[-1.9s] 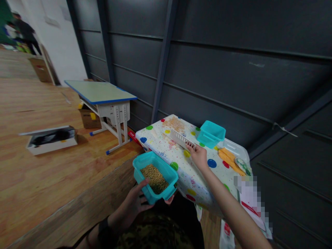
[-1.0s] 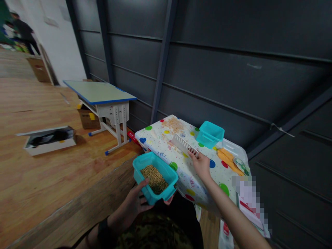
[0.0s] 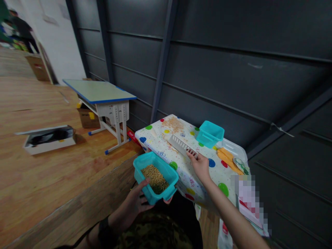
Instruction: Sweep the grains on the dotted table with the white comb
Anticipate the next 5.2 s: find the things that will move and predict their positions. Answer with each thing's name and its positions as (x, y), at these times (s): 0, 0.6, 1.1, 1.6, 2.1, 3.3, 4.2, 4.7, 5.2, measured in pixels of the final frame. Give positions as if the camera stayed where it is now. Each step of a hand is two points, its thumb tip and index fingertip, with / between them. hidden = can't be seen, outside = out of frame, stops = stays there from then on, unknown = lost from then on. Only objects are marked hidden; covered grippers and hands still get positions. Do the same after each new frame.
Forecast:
white slotted plastic comb: (182, 147) (180, 146) (178, 146) (177, 146) (177, 145) (188, 156) (188, 165) (185, 156) (181, 161)
right hand: (188, 151)/(191, 160) (185, 150)/(189, 160) (184, 149)/(188, 159) (183, 149)/(189, 159) (182, 147)/(189, 157) (194, 158)/(197, 169) (193, 171)/(197, 184) (190, 159)/(195, 173) (186, 166)/(189, 178)

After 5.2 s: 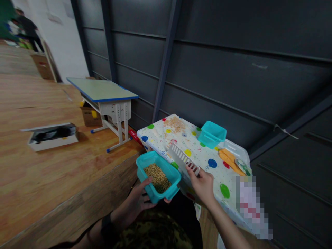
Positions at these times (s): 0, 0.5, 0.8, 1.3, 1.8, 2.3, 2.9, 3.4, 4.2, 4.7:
white slotted plastic comb: (183, 161) (182, 149) (180, 149) (181, 149) (180, 151) (179, 152) (184, 151) (183, 149) (183, 138) (185, 138)
right hand: (187, 166)/(191, 178) (186, 152)/(190, 164) (184, 152)/(190, 165) (185, 152)/(189, 163) (184, 154)/(188, 164) (184, 156)/(189, 167) (189, 157)/(192, 168) (189, 150)/(190, 149) (187, 139)/(188, 139) (189, 138)/(191, 139)

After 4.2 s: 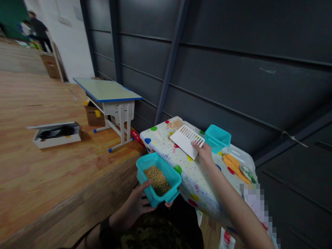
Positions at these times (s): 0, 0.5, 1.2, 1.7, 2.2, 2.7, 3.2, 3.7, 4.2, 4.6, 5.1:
white slotted plastic comb: (187, 141) (189, 142) (185, 141) (186, 140) (185, 131) (177, 130) (175, 131) (174, 132) (174, 133) (173, 135) (172, 135)
right hand: (191, 143)/(191, 143) (193, 142)/(195, 142) (189, 141)/(189, 143) (190, 140)/(190, 142) (188, 133)/(188, 136) (181, 133)/(182, 137) (178, 135)/(180, 140) (177, 135)/(178, 139) (176, 135)/(177, 140) (174, 137)/(175, 143) (174, 138)/(173, 142)

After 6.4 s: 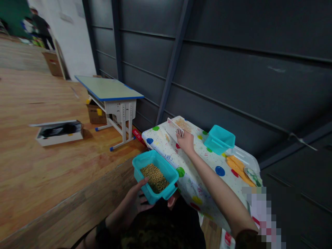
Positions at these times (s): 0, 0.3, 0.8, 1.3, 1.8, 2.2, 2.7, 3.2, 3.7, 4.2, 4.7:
white slotted plastic comb: (174, 129) (172, 128) (171, 129) (175, 135) (181, 134) (180, 136) (182, 138) (183, 143) (182, 146) (183, 150) (188, 158)
right hand: (178, 134)/(176, 134) (180, 130)/(177, 130) (180, 130)/(175, 130) (184, 136)/(179, 136) (186, 138)/(186, 140) (184, 138)/(187, 142) (186, 141)/(189, 145) (186, 144)/(190, 147) (186, 148)/(189, 154) (188, 153)/(191, 160) (193, 162)/(194, 169)

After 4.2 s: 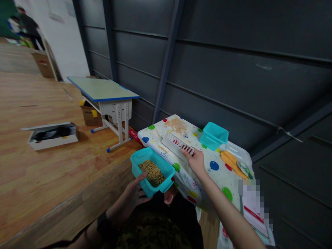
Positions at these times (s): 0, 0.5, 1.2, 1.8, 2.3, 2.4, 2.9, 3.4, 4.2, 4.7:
white slotted plastic comb: (177, 147) (182, 155) (184, 159) (184, 158) (179, 157) (180, 156) (179, 155) (180, 156) (176, 151) (175, 155)
right hand: (182, 149)/(185, 156) (187, 157)/(189, 165) (189, 160)/(190, 166) (188, 159)/(189, 166) (184, 157)/(185, 162) (185, 157)/(185, 160) (184, 156)/(185, 162) (185, 157)/(185, 161) (180, 152)/(181, 157) (180, 155)/(181, 160)

